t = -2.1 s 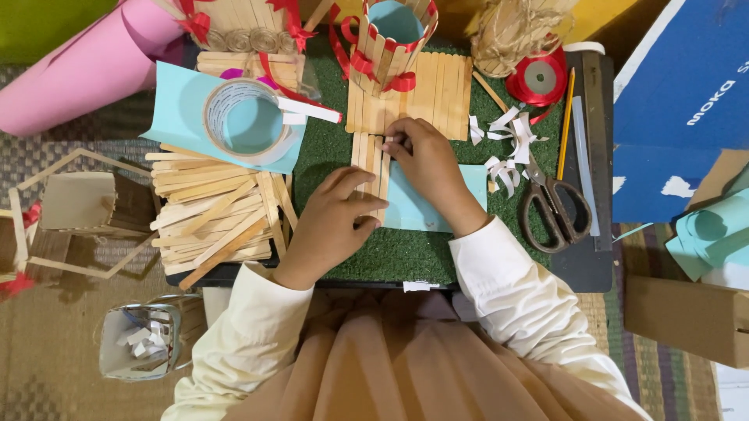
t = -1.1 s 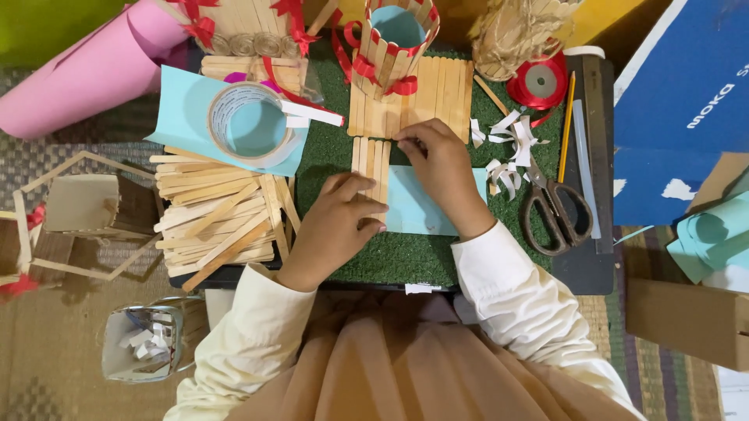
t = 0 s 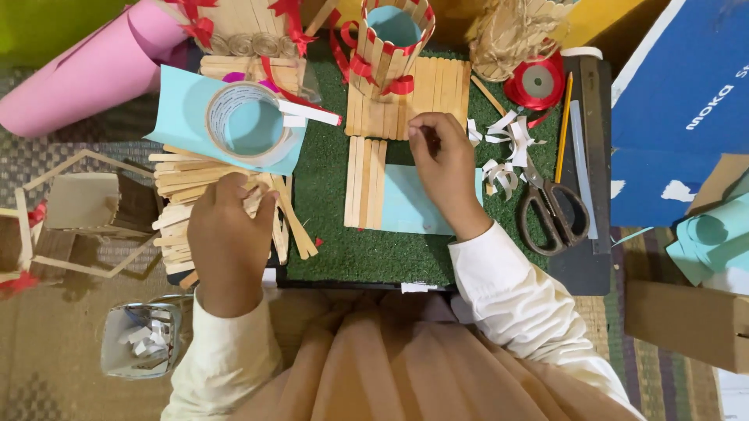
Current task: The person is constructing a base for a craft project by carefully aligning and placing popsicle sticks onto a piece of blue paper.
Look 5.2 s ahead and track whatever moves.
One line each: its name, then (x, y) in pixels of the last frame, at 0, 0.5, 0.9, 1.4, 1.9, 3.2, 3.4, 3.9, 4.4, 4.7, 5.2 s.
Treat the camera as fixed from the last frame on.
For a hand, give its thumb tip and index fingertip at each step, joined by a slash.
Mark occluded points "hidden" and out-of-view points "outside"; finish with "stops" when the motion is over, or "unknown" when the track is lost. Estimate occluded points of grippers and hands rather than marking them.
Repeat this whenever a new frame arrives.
wooden popsicle stick: (253, 184) (263, 176) (389, 157) (400, 187) (401, 185) (393, 187) stops
left hand: (278, 197)/(247, 182) (273, 183)/(254, 167) (396, 171)/(388, 144) (367, 177)/(386, 173) (385, 210)/(384, 194) (390, 215)/(378, 201) (392, 217)/(389, 194) (390, 215)/(397, 197) stops
right hand: (413, 128)/(411, 125) (414, 126)/(410, 124) (395, 155)/(390, 137) (410, 143)/(405, 135) (412, 139)/(407, 134) (395, 152)/(394, 144) (394, 151)/(392, 145) (396, 149)/(391, 140) (395, 162)/(392, 147) (399, 157)/(395, 146) (392, 160)/(388, 153)

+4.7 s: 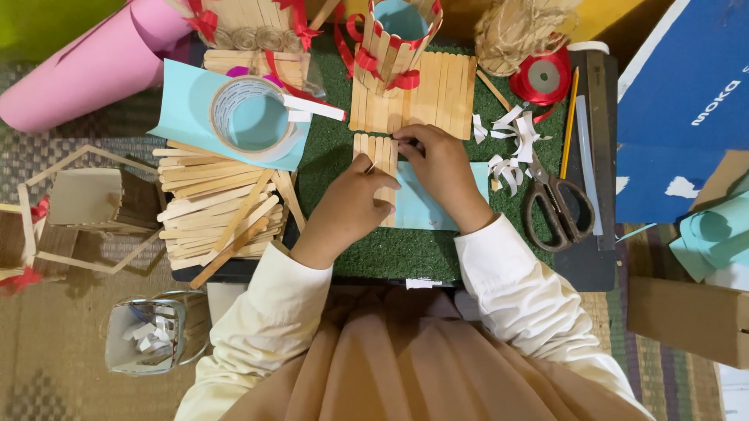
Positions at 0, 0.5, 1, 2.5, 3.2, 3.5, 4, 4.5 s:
wooden popsicle stick: hidden hidden (384, 165) (405, 181) stops
left hand: (390, 207)/(397, 192) (387, 205)/(396, 191) (378, 177)/(375, 137) (395, 211)/(395, 189) (391, 211)/(405, 202) (392, 210)/(401, 207) stops
right hand: (401, 151)/(396, 140) (394, 154)/(390, 147) (390, 167)/(390, 154) (413, 144)/(412, 137) (409, 149)/(407, 136) stops

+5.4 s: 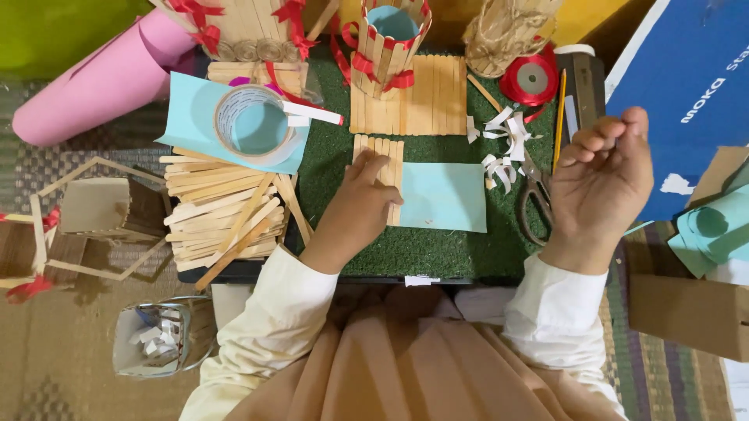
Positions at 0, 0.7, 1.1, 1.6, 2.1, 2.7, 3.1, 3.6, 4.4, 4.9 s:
wooden popsicle stick: (297, 213) (293, 191) (324, 211) (422, 149) (404, 179) (396, 185) (419, 188) (408, 188) stops
wooden popsicle stick: hidden (288, 190) (319, 212) (419, 147) (402, 178) (400, 172) (360, 138) (386, 165) stops
wooden popsicle stick: hidden (284, 190) (316, 211) (417, 146) (399, 172) (390, 172) (352, 138) (382, 163) stops
left hand: (390, 204)/(398, 205) (318, 229)/(298, 212) (332, 248)/(311, 227) (415, 186)/(419, 166) (407, 177)/(402, 189) (393, 175)/(400, 183) (347, 160)/(341, 126) (394, 216)/(399, 187) (400, 219)/(393, 184) (402, 220)/(403, 193)
right hand: (631, 129)/(636, 116) (518, 207)/(512, 201) (508, 207)/(502, 200) (427, 132)/(444, 112) (418, 139)/(425, 130) (425, 140)/(429, 138) (425, 139)/(428, 120) (416, 150)/(416, 140) (405, 154)/(407, 146) (411, 152)/(409, 145)

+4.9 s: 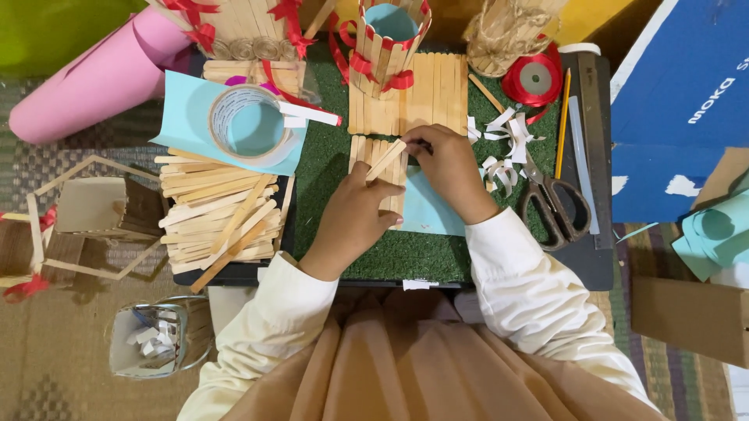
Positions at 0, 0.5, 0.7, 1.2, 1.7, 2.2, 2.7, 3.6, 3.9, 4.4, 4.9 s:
right hand: (409, 151)/(407, 143) (410, 152)/(407, 143) (410, 153)/(407, 143) (411, 152)/(410, 143) (409, 153)/(408, 145) (411, 154)/(407, 146) (407, 186)/(408, 150) (417, 153)/(419, 143) (410, 157)/(415, 147) stops

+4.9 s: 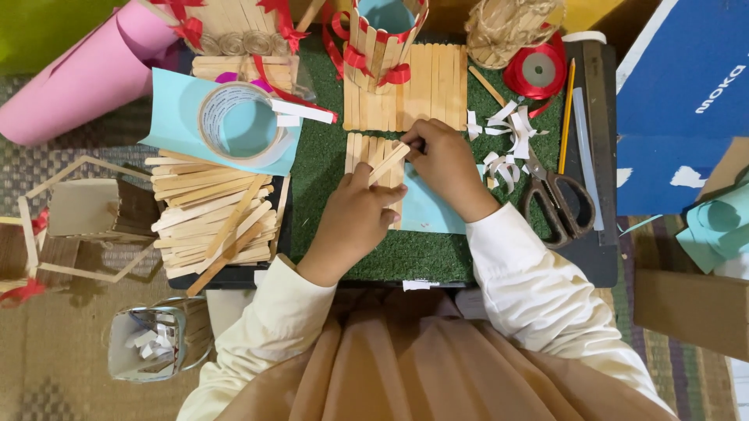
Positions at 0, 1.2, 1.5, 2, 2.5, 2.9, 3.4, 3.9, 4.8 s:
wooden popsicle stick: (385, 166) (394, 165) (398, 167) (396, 185) (432, 189) (411, 190) (408, 187) stops
wooden popsicle stick: (382, 164) (390, 163) (394, 165) (397, 169) (369, 145) (381, 167) stops
left hand: (396, 215)/(404, 192) (389, 196)/(423, 182) (381, 184)/(390, 143) (384, 187)/(393, 161) (367, 184)/(393, 175) (394, 217)/(399, 191) (396, 218)/(400, 190) (404, 223)/(407, 187) (403, 220)/(407, 190)
right hand: (409, 156)/(406, 144) (399, 150)/(402, 132) (408, 143)/(418, 132) (420, 143)/(426, 133) (449, 119)/(450, 117) (417, 146)/(423, 142) (407, 145)/(418, 139) (410, 146)/(413, 139) (407, 146)/(408, 135)

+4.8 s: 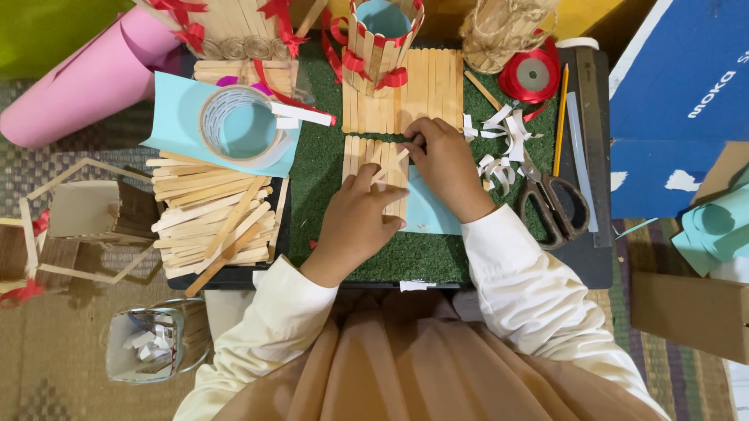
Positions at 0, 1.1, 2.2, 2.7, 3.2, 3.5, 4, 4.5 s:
wooden popsicle stick: (384, 171) (425, 158) (413, 186) stops
left hand: (401, 222)/(405, 193) (396, 195)/(392, 147) (404, 228)/(413, 201) (404, 227)/(411, 215) (405, 226)/(411, 214) (406, 226)/(411, 214) (402, 227)/(410, 212) (407, 225)/(418, 207)
right hand: (405, 149)/(406, 139) (456, 104)/(465, 105) (408, 148)/(420, 141) (412, 149)/(419, 142) (420, 149)/(424, 141) (418, 153)/(421, 145) (409, 156)/(411, 148) (603, 157)/(602, 153)

